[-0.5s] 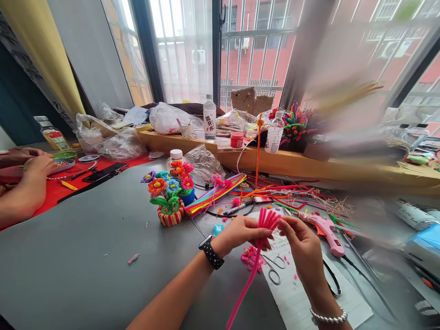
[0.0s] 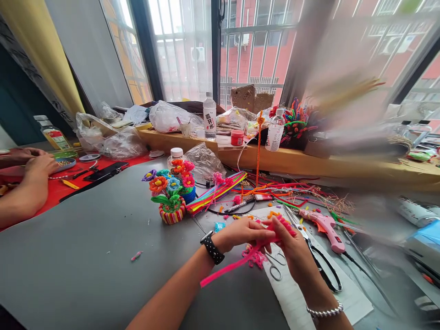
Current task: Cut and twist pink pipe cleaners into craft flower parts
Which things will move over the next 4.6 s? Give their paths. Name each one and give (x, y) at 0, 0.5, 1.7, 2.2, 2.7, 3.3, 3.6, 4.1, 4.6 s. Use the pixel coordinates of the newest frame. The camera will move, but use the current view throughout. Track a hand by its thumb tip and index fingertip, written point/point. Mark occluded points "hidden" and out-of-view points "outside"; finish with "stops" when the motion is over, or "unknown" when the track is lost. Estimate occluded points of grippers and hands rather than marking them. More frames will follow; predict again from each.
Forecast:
folded pink pipe cleaner bundle: (265, 242) (262, 213) (278, 219) (279, 222) (284, 224) (280, 228) (263, 216) (254, 220) (264, 219)
left hand: (273, 230)/(272, 247) (260, 203)/(271, 206) (281, 227)/(273, 242) (278, 227)/(272, 244) (277, 227)/(274, 245) (275, 229)/(267, 243) (270, 216)/(270, 229) (263, 206)/(265, 216) (278, 224)/(268, 240)
right hand: (276, 218)/(267, 220) (270, 220)/(263, 215) (279, 220)/(278, 221) (285, 217)/(281, 217) (291, 216)/(285, 218) (292, 219)/(291, 217) (289, 214)/(285, 212) (257, 230)/(250, 239) (278, 221)/(274, 225)

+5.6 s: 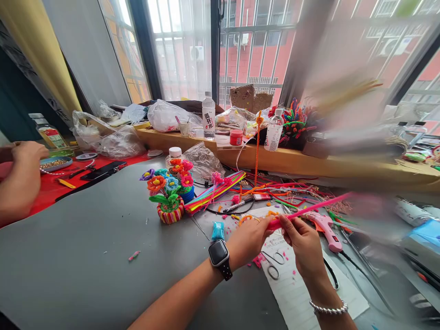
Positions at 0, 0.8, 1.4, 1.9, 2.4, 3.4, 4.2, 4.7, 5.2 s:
folded pink pipe cleaner bundle: (278, 222) (280, 220) (280, 217) (279, 215) (278, 216) (276, 220) (278, 219) (278, 213) (261, 197)
large black-handled scissors: (323, 259) (323, 259) (323, 259) (323, 259) (323, 259) (323, 259) (323, 259) (323, 259) (304, 242)
left hand: (274, 230)/(278, 220) (273, 219)/(275, 228) (268, 214)/(270, 211) (268, 217)/(265, 209) (268, 215)/(265, 215) (270, 229)/(277, 222) (271, 219)/(273, 219) (264, 212)/(264, 210) (250, 200)/(251, 196)
right hand: (280, 218)/(282, 228) (288, 215)/(284, 216) (289, 214)/(288, 219) (288, 214)/(286, 218) (286, 214)/(283, 214) (279, 219)/(276, 217) (286, 215)/(282, 213) (287, 214)/(282, 214) (307, 259)/(311, 259)

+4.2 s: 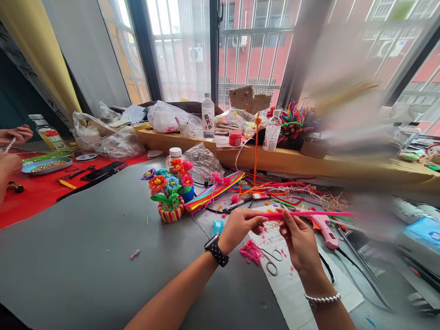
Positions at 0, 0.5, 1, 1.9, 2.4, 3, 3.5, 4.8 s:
folded pink pipe cleaner bundle: (276, 216) (276, 211) (259, 196) (252, 189) (255, 186) (262, 197) stops
large black-handled scissors: (321, 259) (321, 259) (301, 239) (315, 246) (280, 249) (277, 244) (277, 245) (278, 248)
left hand: (269, 217)/(271, 217) (262, 210)/(263, 208) (248, 198)/(250, 195) (243, 194)/(243, 196) (243, 193)/(242, 195) (259, 205)/(253, 207) (253, 204)/(251, 195) (255, 203)/(249, 195)
right hand: (284, 213)/(280, 211) (284, 212)/(280, 212) (305, 256)/(308, 256) (339, 275)/(318, 262) (307, 288)/(283, 261) (299, 277)/(279, 256) (291, 272)/(278, 258) (290, 271)/(281, 255)

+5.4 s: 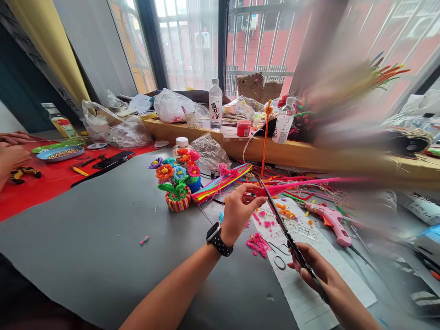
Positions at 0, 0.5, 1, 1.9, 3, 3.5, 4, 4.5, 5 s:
folded pink pipe cleaner bundle: (274, 190) (276, 190) (277, 190) (278, 187) (278, 191) (278, 190) (279, 191) (285, 195) (283, 194)
right hand: (300, 264)/(291, 251) (304, 268)/(290, 255) (304, 274)/(288, 253) (303, 271)/(288, 253) (302, 273)/(283, 256) (303, 275)/(283, 257) (298, 275)/(280, 261) (294, 280)/(289, 277) (306, 291)/(280, 266)

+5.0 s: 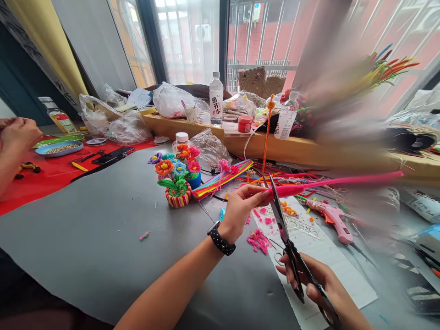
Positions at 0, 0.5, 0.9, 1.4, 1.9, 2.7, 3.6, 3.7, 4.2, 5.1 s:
folded pink pipe cleaner bundle: (286, 191) (285, 187) (286, 190) (286, 192) (286, 194) (289, 197) (292, 203) (291, 203) (290, 201) (290, 204)
left hand: (269, 192)/(268, 192) (267, 190)/(265, 189) (269, 191)/(268, 192) (272, 193)/(270, 193) (271, 194)/(268, 195) (276, 199)/(269, 199) (278, 201)/(273, 202) (277, 202)/(273, 202) (278, 200)/(270, 202) (278, 206)/(271, 206)
right hand: (307, 288)/(281, 263) (312, 283)/(288, 264) (310, 287)/(286, 266) (305, 285)/(288, 270) (303, 278)/(287, 271) (304, 282)/(284, 268) (306, 283)/(285, 265) (304, 282)/(286, 270) (302, 281)/(284, 269) (303, 281)/(288, 271)

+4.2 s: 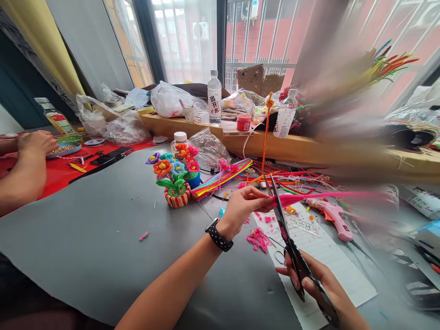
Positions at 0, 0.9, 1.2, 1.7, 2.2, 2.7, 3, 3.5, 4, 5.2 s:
folded pink pipe cleaner bundle: (289, 199) (289, 203) (285, 201) (269, 209) (256, 216) (256, 216) (256, 216) (255, 217) (267, 200) (271, 198)
large black-handled scissors: (289, 245) (291, 244) (289, 244) (291, 244) (307, 239) (324, 236) (322, 236) (325, 240) stops
left hand: (276, 199)/(269, 201) (277, 205)/(270, 204) (278, 204)/(270, 204) (277, 206)/(269, 204) (255, 193)/(251, 194) (238, 198)/(239, 200) (239, 199)/(238, 202) (238, 202)/(241, 200) (241, 191)/(243, 190) (273, 201)/(271, 200)
right hand: (302, 279)/(284, 267) (303, 279)/(287, 269) (304, 279)/(284, 266) (294, 268)/(290, 271) (300, 250)/(297, 248) (328, 251)/(330, 248) (328, 253)/(332, 250) (269, 215)/(254, 212) (274, 201)/(271, 197) (279, 207)/(278, 199)

